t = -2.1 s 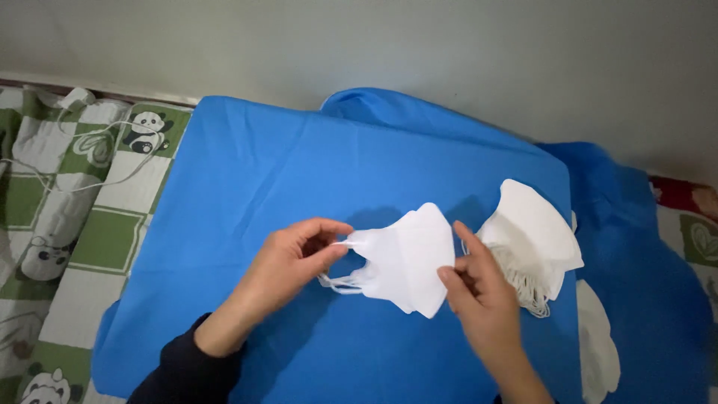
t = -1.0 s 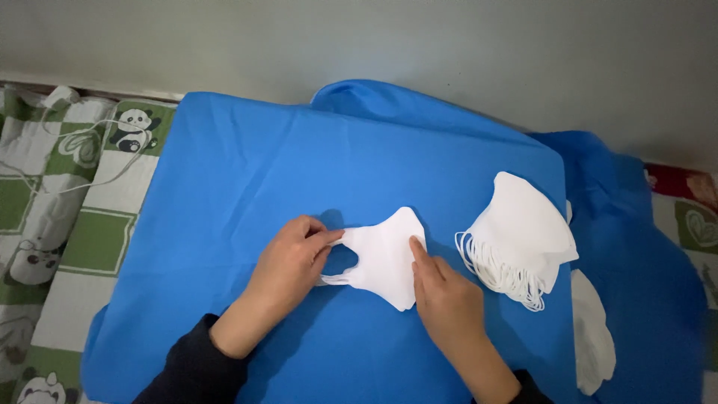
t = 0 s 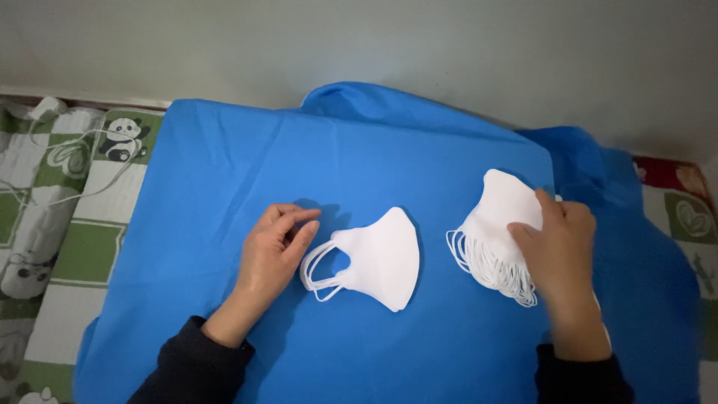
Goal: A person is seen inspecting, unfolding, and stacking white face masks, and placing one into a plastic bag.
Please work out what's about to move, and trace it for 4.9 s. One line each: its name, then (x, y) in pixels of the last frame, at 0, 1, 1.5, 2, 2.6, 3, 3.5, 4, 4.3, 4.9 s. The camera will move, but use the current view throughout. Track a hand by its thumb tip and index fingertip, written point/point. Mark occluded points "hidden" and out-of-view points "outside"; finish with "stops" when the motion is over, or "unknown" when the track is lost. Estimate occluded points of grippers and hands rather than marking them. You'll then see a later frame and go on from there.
white folded face mask: (507, 213) (489, 232) (397, 255) (383, 255) stops
left hand: (314, 225)/(319, 214) (331, 242)/(338, 213) (334, 257)/(345, 233) (322, 260)/(330, 233) (320, 248)/(333, 236) (330, 244)/(327, 223) (322, 232)/(323, 218) (327, 240)/(323, 219) stops
right hand: (511, 219)/(540, 191) (504, 259)/(497, 203) (415, 277)/(411, 236) (403, 274)/(407, 237) (400, 273)/(405, 240) (516, 230)/(535, 200) (516, 224)/(545, 195) (513, 224)/(549, 188) (514, 226)/(539, 190) (511, 227)/(533, 197)

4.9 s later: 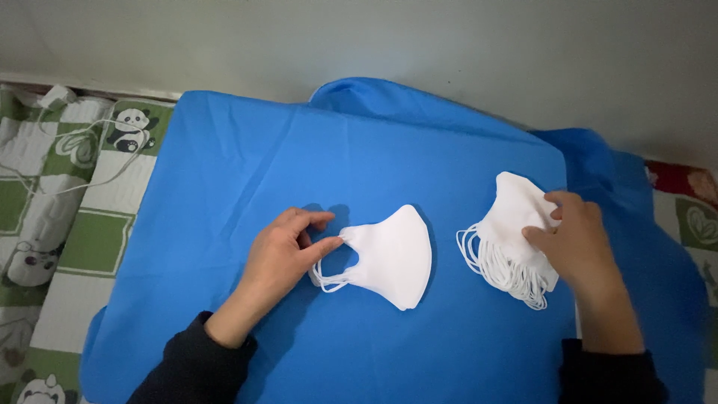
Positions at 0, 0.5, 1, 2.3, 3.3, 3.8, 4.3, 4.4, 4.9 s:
white folded face mask: (521, 215) (524, 221) (434, 278) (393, 255) stops
white folded face mask: hidden hidden (528, 219) (528, 219) (528, 219) (528, 219) (521, 215) (519, 215) (475, 240)
left hand: (339, 242)/(334, 216) (339, 242)/(334, 214) (380, 293)/(387, 237) (325, 255)/(337, 226) (338, 254)/(340, 226) (318, 213)/(322, 211) (305, 204)/(321, 211) (303, 203)/(322, 212) (351, 256)/(347, 199)
right hand: (523, 229)/(546, 199) (544, 225)/(556, 221) (469, 287)/(476, 244) (415, 272)/(419, 240) (428, 273)/(433, 237) (531, 225)/(559, 200) (525, 223)/(554, 196) (526, 223)/(551, 192) (493, 282)/(487, 235)

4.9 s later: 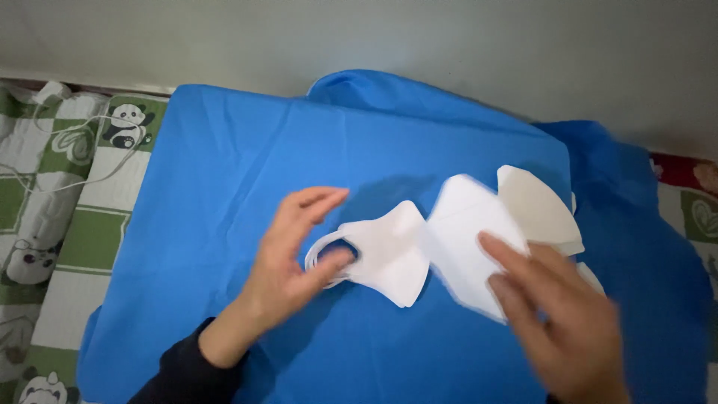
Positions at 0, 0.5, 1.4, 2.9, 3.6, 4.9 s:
white folded face mask: (473, 241) (408, 252) (390, 254) (391, 255) (391, 255) hidden
white folded face mask: (538, 208) (538, 208) (538, 208) (523, 212) (519, 216) (395, 253)
left hand: (347, 256)/(343, 198) (338, 243)/(350, 222) (329, 251)/(335, 221) (301, 203)/(315, 205) (300, 201)/(306, 192) (332, 251)/(341, 227)
right hand: (493, 283)/(487, 234) (433, 279)/(437, 244) (413, 277)/(414, 246) (535, 222)/(563, 197) (546, 228)/(538, 177) (420, 272)/(421, 241)

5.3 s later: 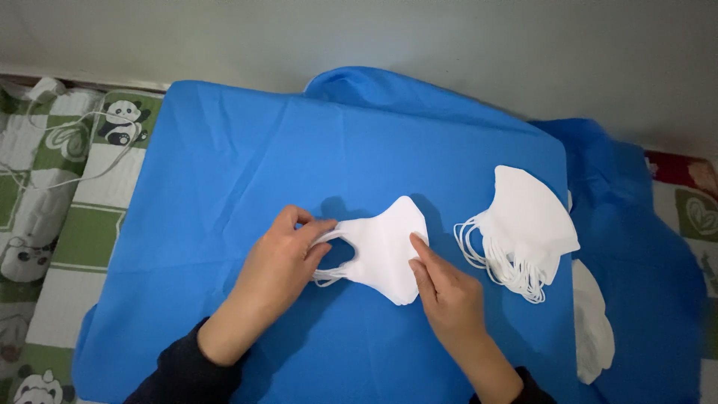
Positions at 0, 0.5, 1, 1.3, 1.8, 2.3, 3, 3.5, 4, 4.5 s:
white folded face mask: (528, 215) (528, 215) (528, 215) (528, 215) (528, 215) (528, 215) (518, 213) (487, 273) (402, 257) (389, 251)
left hand: (324, 247)/(332, 221) (319, 245)/(333, 224) (330, 249)/(334, 221) (303, 204)/(313, 197) (295, 198)/(316, 201) (296, 200)/(317, 202) (301, 202)/(319, 203) (367, 292)/(374, 212) (337, 249)/(349, 228) (327, 244)/(337, 223)
right hand: (411, 268)/(415, 239) (409, 269)/(413, 241) (414, 272)/(417, 242) (517, 235)/(526, 210) (532, 216)/(558, 184) (529, 219)/(561, 173) (529, 224)/(538, 189) (493, 305)/(477, 248) (436, 269)/(432, 239) (421, 263)/(420, 231)

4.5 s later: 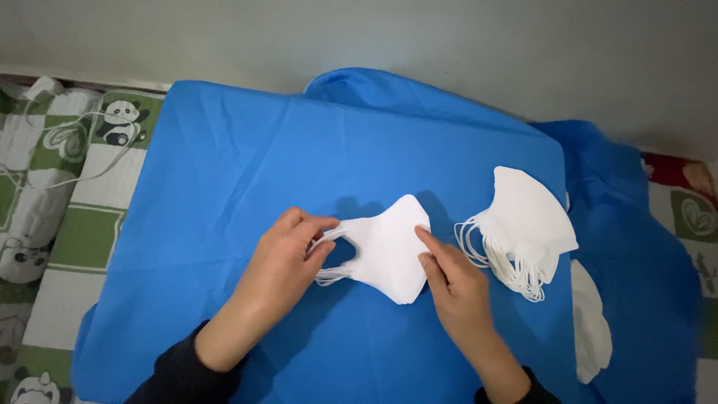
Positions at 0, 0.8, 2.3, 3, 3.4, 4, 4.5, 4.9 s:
white folded face mask: (526, 215) (526, 215) (521, 210) (479, 276) (419, 251) (392, 250) stops
left hand: (328, 243)/(338, 221) (317, 246)/(338, 222) (301, 197)/(316, 202) (373, 302)/(380, 211) (341, 242)/(352, 217) (327, 249)/(337, 218) stops
right hand: (421, 261)/(420, 230) (417, 264)/(412, 237) (528, 223)/(557, 197) (520, 287)/(523, 268) (447, 273)/(464, 223) (419, 273)/(424, 232) (415, 276)/(417, 238) (412, 277)/(415, 239)

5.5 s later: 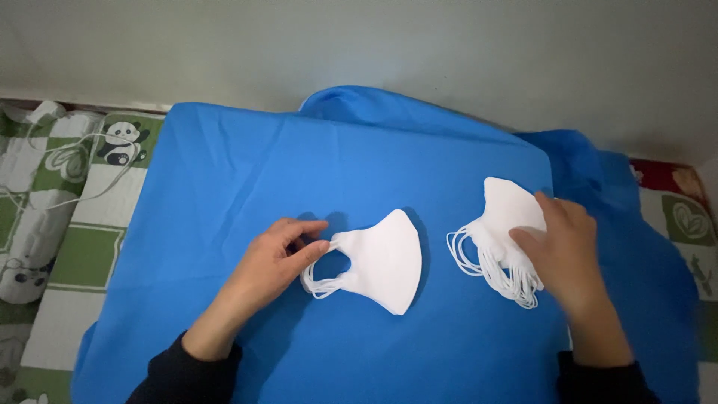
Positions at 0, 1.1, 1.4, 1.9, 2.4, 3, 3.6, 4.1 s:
white folded face mask: (509, 217) (486, 229) (413, 269) (394, 252) (386, 259) stops
left hand: (325, 243)/(329, 224) (348, 255)/(347, 213) (386, 295)/(387, 247) (332, 252)/(343, 230) (329, 259)/(337, 232) (324, 260)/(333, 231) (335, 261)/(333, 224) (303, 214)/(315, 209)
right hand: (510, 228)/(535, 194) (494, 256)/(498, 190) (440, 282)/(435, 239) (425, 271)/(427, 241) (417, 272)/(415, 245) (409, 272)/(409, 245) (420, 269)/(419, 241) (524, 217)/(544, 191)

